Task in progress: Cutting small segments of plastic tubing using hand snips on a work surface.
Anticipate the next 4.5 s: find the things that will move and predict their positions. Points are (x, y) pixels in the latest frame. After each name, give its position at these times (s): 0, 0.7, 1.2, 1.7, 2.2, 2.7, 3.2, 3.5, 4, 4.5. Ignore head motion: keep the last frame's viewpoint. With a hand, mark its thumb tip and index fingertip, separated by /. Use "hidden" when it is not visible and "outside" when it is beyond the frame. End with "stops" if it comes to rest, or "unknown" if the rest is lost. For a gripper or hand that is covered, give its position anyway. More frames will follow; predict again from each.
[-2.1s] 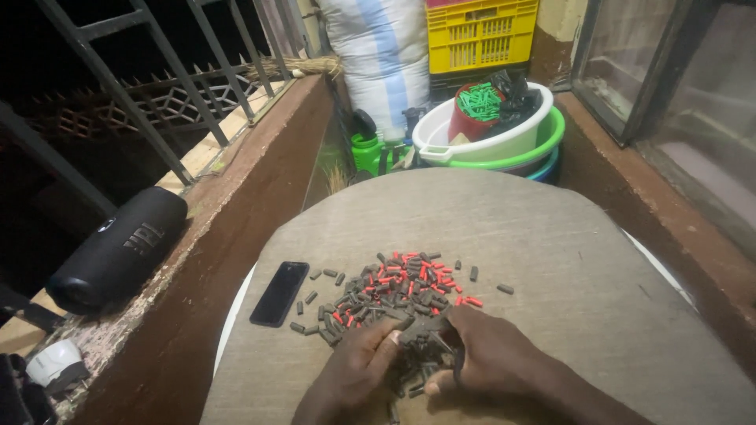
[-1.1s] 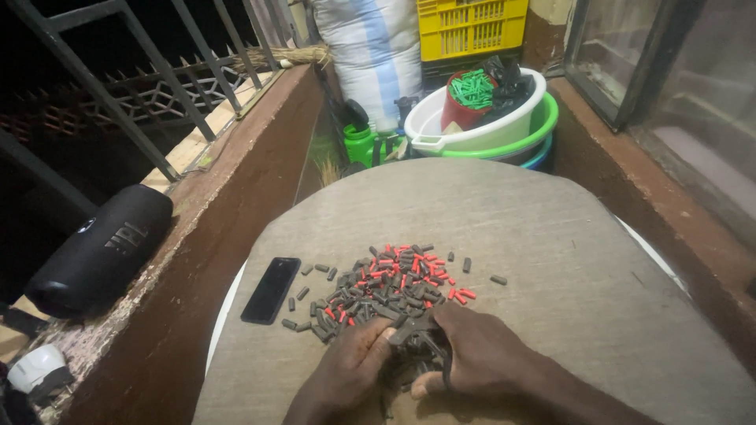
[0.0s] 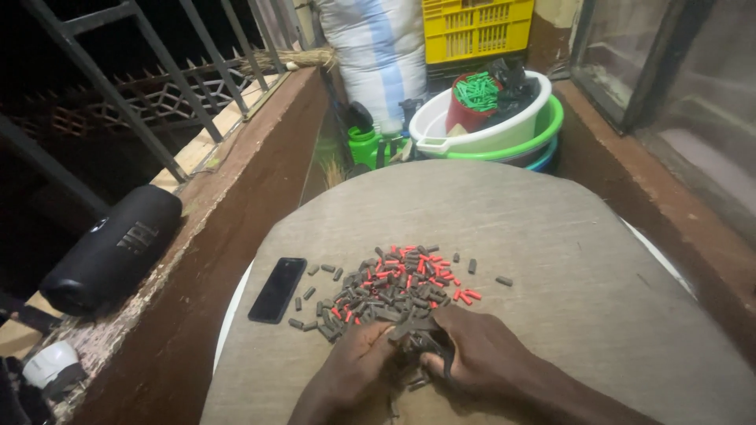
metal scissors: (423, 327) (421, 331) (422, 331) (425, 327) (435, 316) (429, 323) stops
length of dark gray tubing: (397, 331) (393, 337) (394, 339) (391, 333) (397, 313) (403, 320) (394, 322) (399, 325) (399, 332) (399, 332)
left hand: (409, 331)/(396, 362) (404, 335)/(395, 365) (402, 333)/(400, 366) (411, 335)/(411, 363) (389, 322)/(389, 350) (402, 331)/(404, 348) (392, 330)/(391, 350) (400, 333)/(392, 347) (403, 329)/(395, 362) (415, 331)/(394, 362)
right hand: (429, 359)/(433, 341) (434, 359)/(439, 347) (434, 353)/(442, 343) (437, 346)/(442, 347) (430, 372)/(445, 337) (421, 385)/(443, 338) (423, 365)/(444, 347) (417, 376)/(440, 338) (430, 354)/(429, 353) (421, 368)/(437, 345)

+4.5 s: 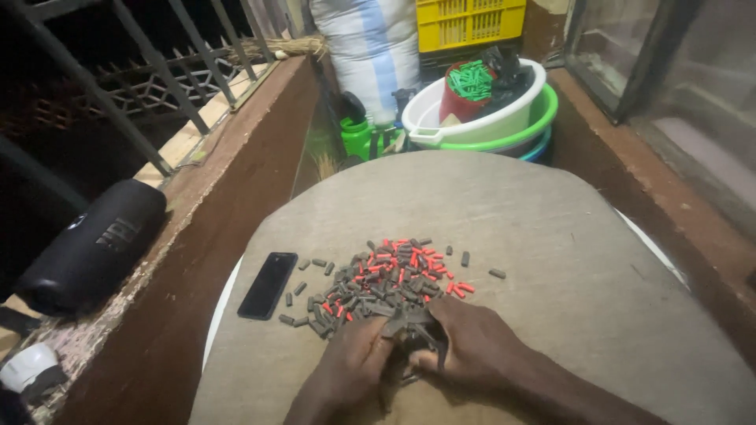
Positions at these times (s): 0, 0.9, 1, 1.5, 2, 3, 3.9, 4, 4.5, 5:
metal scissors: (418, 319) (428, 307) (432, 295) (429, 312) (428, 316) (421, 317) (429, 312) (439, 289) (431, 309) (427, 313)
length of dark gray tubing: (392, 326) (391, 313) (384, 309) (391, 309) (402, 315) (397, 318) (388, 310) (383, 306) (382, 298) (396, 308)
left hand: (409, 324)/(388, 357) (390, 321)/(410, 339) (387, 319)/(401, 334) (388, 319)/(387, 334) (398, 325)/(390, 344) (399, 326)/(393, 351) (380, 313)/(393, 323) (377, 318)/(398, 295) (373, 307)/(393, 302) (394, 317)/(390, 332)
right hand: (416, 361)/(432, 337) (436, 333)/(446, 335) (436, 331)/(445, 330) (421, 376)/(433, 323) (421, 389)/(438, 329) (411, 389)/(433, 332) (426, 349)/(440, 342) (430, 328)/(449, 335) (425, 365)/(428, 340) (414, 378)/(429, 331)

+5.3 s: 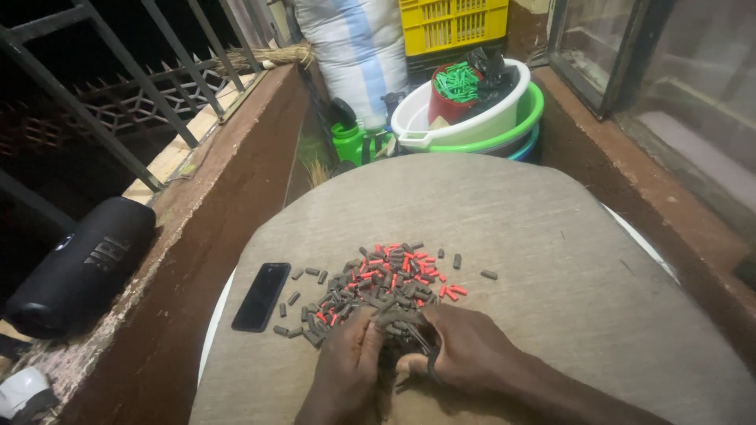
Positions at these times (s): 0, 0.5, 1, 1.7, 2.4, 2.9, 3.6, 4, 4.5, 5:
metal scissors: (413, 320) (412, 321) (412, 320) (412, 321) (427, 292) (416, 315) (409, 321) (407, 318) (409, 322) (412, 327)
length of dark gray tubing: (382, 314) (380, 319) (381, 321) (382, 322) (363, 312) (379, 309) (377, 316) (376, 316) (379, 322) (383, 329)
left hand: (377, 323)/(381, 336) (379, 324)/(380, 339) (379, 329)/(381, 346) (382, 330)/(380, 346) (358, 324)/(385, 314) (375, 316)/(394, 326) (374, 318)/(377, 343) (373, 321)/(372, 346) (376, 328)/(384, 344) (381, 331)/(382, 351)
right hand: (401, 365)/(419, 346) (397, 383)/(424, 337) (419, 350)/(426, 339) (401, 371)/(420, 343) (422, 317)/(432, 321) (411, 372)/(423, 338) (410, 357)/(418, 355) (402, 374)/(419, 346) (416, 356)/(418, 344) (403, 381)/(419, 342)

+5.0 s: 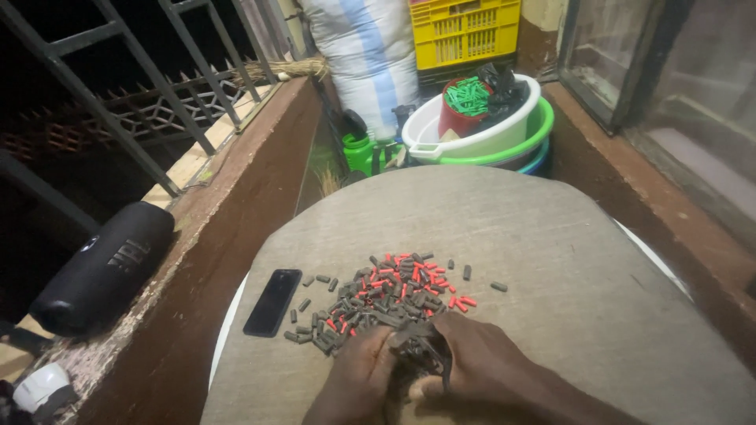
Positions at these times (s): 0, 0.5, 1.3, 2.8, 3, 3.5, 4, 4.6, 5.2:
metal scissors: (425, 334) (421, 331) (428, 321) (421, 327) (423, 329) (424, 332) (424, 331) (423, 331) (439, 302)
length of dark gray tubing: (396, 335) (393, 335) (388, 326) (390, 324) (395, 331) (394, 331) (393, 332) (392, 335) (377, 318)
left hand: (395, 337)/(395, 357) (395, 335)/(387, 363) (390, 332)/(408, 334) (387, 332)/(379, 353) (393, 338)/(387, 353) (392, 334)/(385, 354) (393, 334)/(391, 355) (388, 342)/(390, 356) (377, 330)/(400, 320)
right hand: (416, 387)/(432, 349) (435, 358)/(436, 354) (435, 352)/(444, 348) (419, 375)/(433, 358) (410, 391)/(432, 343) (433, 356)/(437, 359) (422, 374)/(433, 357) (433, 356)/(437, 362) (434, 333)/(448, 334)

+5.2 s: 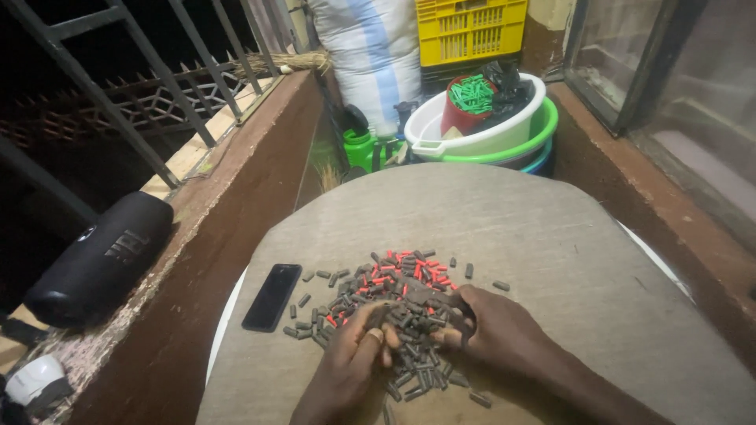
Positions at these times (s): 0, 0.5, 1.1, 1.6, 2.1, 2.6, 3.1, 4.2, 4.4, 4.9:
metal scissors: (443, 302) (434, 321) (429, 327) (426, 331) (423, 330) (424, 331) (425, 335) (421, 341) (423, 344) (454, 302)
length of dark gray tubing: (379, 318) (387, 312) (400, 322) (391, 320) (391, 324) (391, 328) (394, 334) (391, 345) (392, 346) (392, 328)
left hand: (379, 330)/(402, 320) (384, 323)/(398, 326) (397, 334)/(407, 347) (389, 329)/(384, 347) (387, 335)/(381, 349) (391, 333)/(386, 352) (400, 337)/(390, 362) (396, 345)/(396, 370) (396, 349)/(394, 373) (385, 334)/(398, 346)
right hand: (438, 334)/(452, 335) (425, 374)/(438, 351) (420, 391)/(438, 338) (415, 376)/(430, 360) (413, 381)/(431, 351) (425, 366)/(428, 362) (420, 385)/(429, 361) (432, 363)/(439, 371) (450, 373)/(442, 372) (458, 354)/(462, 335)

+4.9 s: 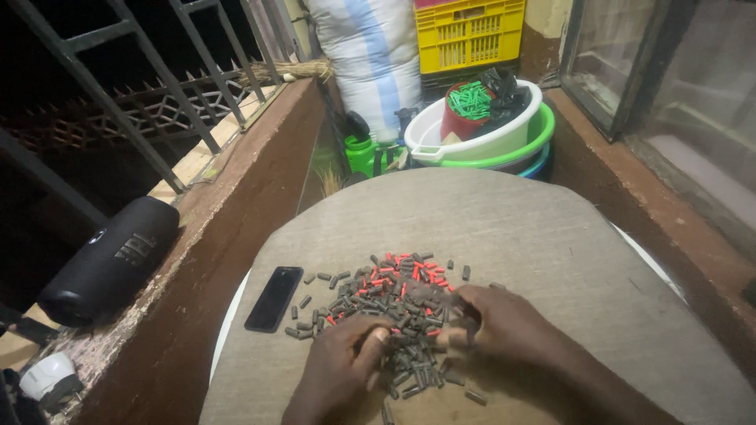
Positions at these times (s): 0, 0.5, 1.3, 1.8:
metal scissors: (446, 301) (481, 273) (466, 282) (469, 280)
pile of gray and red tubing segments: (391, 307) (391, 307) (383, 324) (382, 312)
left hand: (381, 333)/(394, 344) (312, 356)/(326, 329) outside/(433, 392) (418, 329)/(423, 316)
right hand: (449, 351)/(454, 332) (500, 304)/(486, 313) (461, 320)/(455, 296) (457, 324)/(460, 296)

